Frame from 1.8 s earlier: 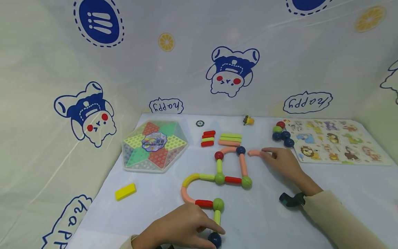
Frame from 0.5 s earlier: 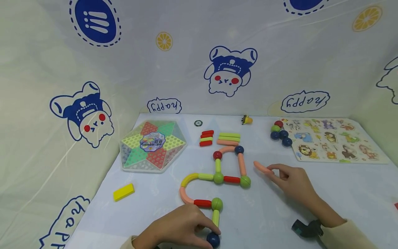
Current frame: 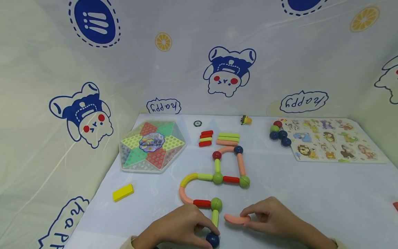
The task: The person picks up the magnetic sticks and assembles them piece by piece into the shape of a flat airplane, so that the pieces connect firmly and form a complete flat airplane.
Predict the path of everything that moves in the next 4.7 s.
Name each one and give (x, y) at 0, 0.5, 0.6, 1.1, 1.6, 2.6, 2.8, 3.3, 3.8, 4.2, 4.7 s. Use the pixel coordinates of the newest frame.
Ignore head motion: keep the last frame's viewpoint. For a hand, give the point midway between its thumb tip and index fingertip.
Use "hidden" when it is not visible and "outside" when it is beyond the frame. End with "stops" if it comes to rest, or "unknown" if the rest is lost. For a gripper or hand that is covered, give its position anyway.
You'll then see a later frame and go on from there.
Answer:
curved pink magnetic stick: (237, 221) (231, 245) (231, 245) (230, 245) (231, 245) stops
dark blue magnetic ball: (286, 142) (286, 142) (286, 142) (286, 142) (286, 142) (286, 142) (286, 142) (283, 162) (271, 187) (252, 215) (246, 231)
left hand: (215, 243) (215, 243) (215, 243) (220, 246) outside stops
right hand: (243, 221) (235, 243) (234, 244) (234, 246) (235, 243) (288, 142) (288, 143) (285, 162) (271, 189) (254, 215) (246, 231)

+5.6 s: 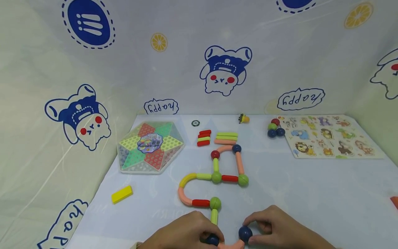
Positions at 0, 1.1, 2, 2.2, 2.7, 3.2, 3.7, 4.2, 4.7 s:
long straight pink magnetic stick: (225, 142) (225, 142) (225, 142) (223, 142) (224, 142) (225, 138) (241, 165) (240, 200) (238, 206)
left hand: outside (222, 248) (222, 248) outside outside outside (223, 241) (216, 203) (218, 205)
right hand: (247, 234) (245, 233) (230, 143) (226, 143) (226, 144) (226, 141) (242, 166) (240, 201) (238, 207)

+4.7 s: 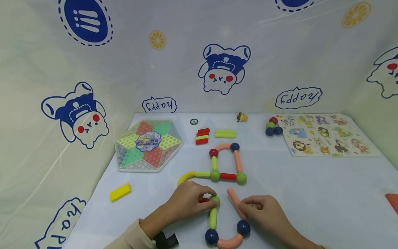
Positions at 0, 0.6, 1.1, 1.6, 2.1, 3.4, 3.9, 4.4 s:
dark blue magnetic ball: (243, 228) (243, 228) (243, 228) (245, 233) (246, 240) stops
long straight pink magnetic stick: (237, 203) (236, 205) (243, 213) stops
left hand: (216, 203) (217, 202) (216, 203) (216, 203) (217, 203) (259, 137) (271, 134) (272, 137)
right hand: (237, 205) (236, 206) (244, 215) (244, 233) (244, 242) (244, 246) (245, 244) (245, 242)

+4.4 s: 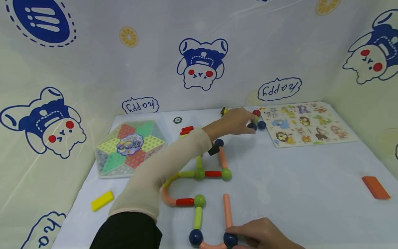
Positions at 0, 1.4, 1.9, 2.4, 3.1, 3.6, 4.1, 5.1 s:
curved pink magnetic stick: (213, 247) (213, 247) (213, 247) (213, 247) outside outside stops
dark blue magnetic ball: (230, 239) (226, 243) (224, 247) (224, 247) (222, 240) stops
dark blue magnetic ball: (252, 127) (217, 193) stops
dark blue magnetic ball: (262, 125) (252, 153) stops
left hand: (254, 131) (200, 203) (199, 203) (198, 202) outside outside (200, 248) (181, 173)
right hand: (229, 240) (226, 247) outside outside outside outside outside outside

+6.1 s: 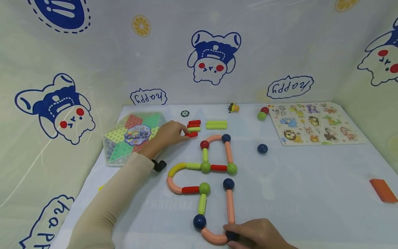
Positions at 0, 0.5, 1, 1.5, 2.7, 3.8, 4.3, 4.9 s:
short red magnetic stick: (192, 135) (209, 174) (217, 192) (216, 191) (213, 185) stops
left hand: (187, 138) (205, 177) (213, 194) (212, 192) (204, 175) (179, 189) stops
right hand: (227, 235) (236, 189) (226, 186) (229, 187) (234, 182) (232, 187) (228, 182) (229, 176)

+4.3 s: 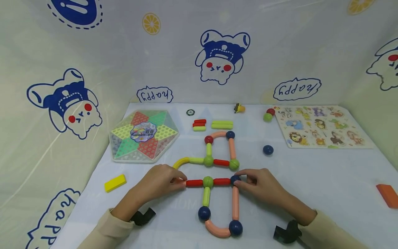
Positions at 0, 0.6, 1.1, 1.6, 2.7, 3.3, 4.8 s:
left hand: (185, 186) (186, 185) (187, 185) (188, 185) (188, 186) (210, 183) (212, 186)

